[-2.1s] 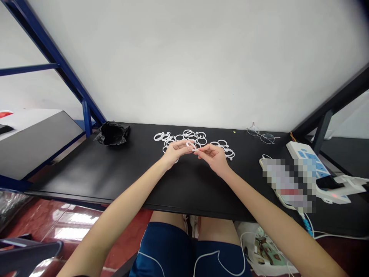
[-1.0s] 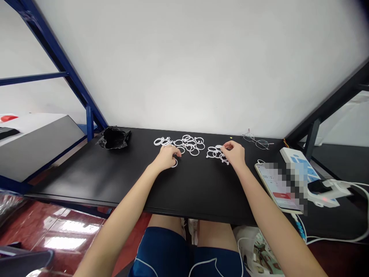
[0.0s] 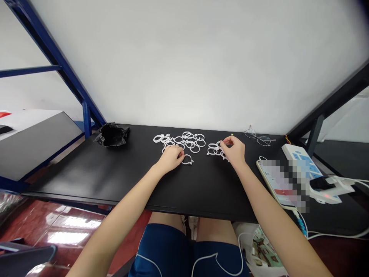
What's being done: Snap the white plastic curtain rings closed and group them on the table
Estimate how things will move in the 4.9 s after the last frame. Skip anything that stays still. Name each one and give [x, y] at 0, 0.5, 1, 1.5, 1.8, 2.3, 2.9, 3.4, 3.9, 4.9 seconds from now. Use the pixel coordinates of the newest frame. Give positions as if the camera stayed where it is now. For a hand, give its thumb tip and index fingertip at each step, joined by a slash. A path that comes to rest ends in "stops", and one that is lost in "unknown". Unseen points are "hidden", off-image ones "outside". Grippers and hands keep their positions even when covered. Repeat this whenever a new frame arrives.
white plastic curtain ring: [186, 159] [188, 156] [190, 158] [191, 157] [188, 157] [189, 158] [192, 157] [194, 159] [194, 159] [209, 161]
left hand: [183, 156]/[183, 158] [185, 152]/[185, 155] [189, 156]/[195, 154] [193, 159]/[196, 154] [192, 157]/[194, 159] [196, 159]/[196, 159] [199, 157]/[199, 156] [199, 163]/[201, 157] [199, 163]/[201, 157] [192, 159]/[195, 152]
right hand: [221, 142]/[223, 143] [192, 162]/[190, 157] [195, 158]/[190, 158] [194, 158]/[191, 156] [192, 159]/[191, 158] [195, 155]/[195, 159] [198, 154]/[199, 157] [196, 156]/[194, 164] [198, 155]/[196, 165] [209, 150]/[215, 155]

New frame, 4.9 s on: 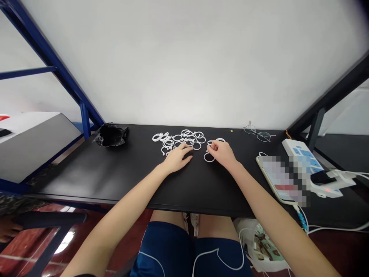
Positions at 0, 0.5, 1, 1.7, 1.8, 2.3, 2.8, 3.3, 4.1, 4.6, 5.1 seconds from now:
white plastic curtain ring: [196, 145] [196, 146] [197, 146] [194, 148] [194, 147] [199, 150] [203, 152] [203, 153] [208, 149] stops
left hand: [191, 156]/[195, 150] [193, 155]/[196, 148] [193, 155]/[195, 152] [192, 152]/[190, 148] [192, 152]/[191, 151] [194, 152]/[195, 152] [198, 155]/[198, 156] [198, 155]/[197, 157] [190, 149]/[192, 149] [194, 156]/[194, 148] [194, 156]/[196, 150]
right hand: [209, 147]/[215, 152] [206, 147]/[212, 152] [202, 149]/[202, 149] [197, 151]/[193, 149] [197, 151]/[192, 150] [195, 153]/[195, 145] [195, 153]/[199, 154] [196, 154]/[201, 156] [200, 150]/[204, 149] [201, 151]/[203, 152] [202, 148]/[204, 151]

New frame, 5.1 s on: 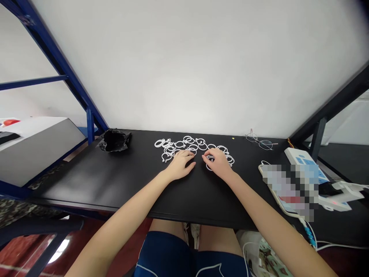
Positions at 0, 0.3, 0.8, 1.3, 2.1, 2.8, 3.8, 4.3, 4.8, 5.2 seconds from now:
white plastic curtain ring: [192, 152] [191, 155] [193, 158] [195, 159] [194, 156] [199, 159] [200, 162] [200, 162] [201, 161] [204, 158]
left hand: [195, 163]/[197, 158] [196, 166]/[196, 159] [193, 164]/[197, 158] [192, 160]/[194, 155] [192, 153]/[192, 152] [196, 157]/[197, 156] [199, 164]/[200, 162] [199, 163]/[199, 162] [199, 163]/[199, 162] [198, 162]/[199, 157]
right hand: [204, 156]/[205, 159] [200, 161]/[199, 159] [197, 165]/[194, 161] [197, 163]/[198, 166] [197, 161]/[195, 157] [193, 165]/[194, 158] [196, 164]/[197, 165] [195, 163]/[197, 165] [196, 163]/[198, 165] [199, 159]/[200, 156]

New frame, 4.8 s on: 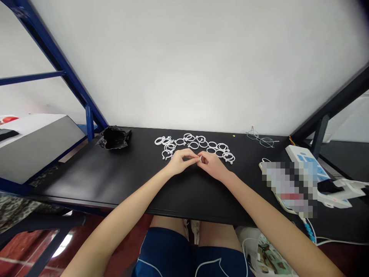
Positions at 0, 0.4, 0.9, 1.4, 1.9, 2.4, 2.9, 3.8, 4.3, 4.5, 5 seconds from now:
white plastic curtain ring: [201, 158] [205, 156] [222, 149] [226, 148] [225, 148] hidden hidden hidden hidden hidden hidden
white plastic curtain ring: [194, 145] [194, 145] [194, 145] [198, 146] [202, 146] [198, 151] [200, 151] [198, 154] [199, 154] [199, 154] [217, 151]
left hand: [199, 160]/[200, 160] [199, 159]/[200, 155] [189, 153]/[193, 150] [199, 149]/[204, 142] [197, 149]/[201, 152] [194, 157]/[197, 160] [198, 157]/[204, 159] [200, 152]/[201, 151] [200, 153]/[201, 152] [200, 152]/[201, 151] [199, 162]/[203, 156]
right hand: [197, 161]/[198, 162] [200, 156]/[201, 153] [216, 148]/[218, 148] [222, 143]/[222, 147] [221, 143]/[221, 148] [207, 148]/[207, 148] [201, 151]/[197, 149] [195, 161]/[196, 152] [195, 161]/[197, 154] [195, 159]/[196, 154] [212, 151]/[213, 148]

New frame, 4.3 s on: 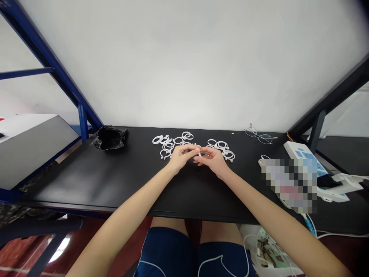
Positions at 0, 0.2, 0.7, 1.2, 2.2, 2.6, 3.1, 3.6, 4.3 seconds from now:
white plastic curtain ring: [199, 152] [199, 152] [217, 149] hidden hidden hidden hidden hidden hidden
white plastic curtain ring: hidden hidden [197, 148] [198, 156] stops
left hand: [200, 151]/[200, 150] [199, 150]/[201, 149] [198, 161]/[202, 155] [194, 163]/[201, 161] [189, 157]/[196, 162] [194, 157]/[200, 152] [195, 150]/[192, 160] [196, 151]/[192, 162] [196, 151]/[198, 159]
right hand: [195, 160]/[196, 152] [195, 158]/[195, 152] [211, 149]/[213, 146] [205, 149]/[204, 149] [202, 154]/[198, 151] [200, 154]/[202, 152] [195, 156]/[197, 158] [196, 156]/[200, 164] [197, 155]/[197, 160]

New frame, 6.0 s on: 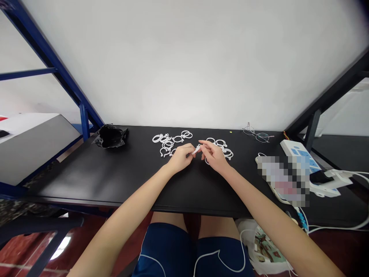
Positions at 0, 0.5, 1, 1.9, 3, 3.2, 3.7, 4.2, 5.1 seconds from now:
white plastic curtain ring: hidden hidden hidden hidden hidden hidden [183, 153] [190, 155] [192, 150]
left hand: [191, 154]/[195, 159] [196, 154]/[196, 150] [199, 156]/[198, 150] [199, 161]/[198, 156] [180, 148]/[175, 139] [182, 147]/[178, 141] [181, 151]/[183, 151] [189, 151]/[189, 153] [192, 145]/[188, 145]
right hand: [201, 147]/[198, 143] [197, 152]/[196, 152] [199, 150]/[196, 150] [198, 155]/[198, 154] [206, 149]/[206, 150] [205, 149]/[205, 150] [206, 148]/[205, 147] [206, 146]/[204, 146] [195, 154]/[198, 152]

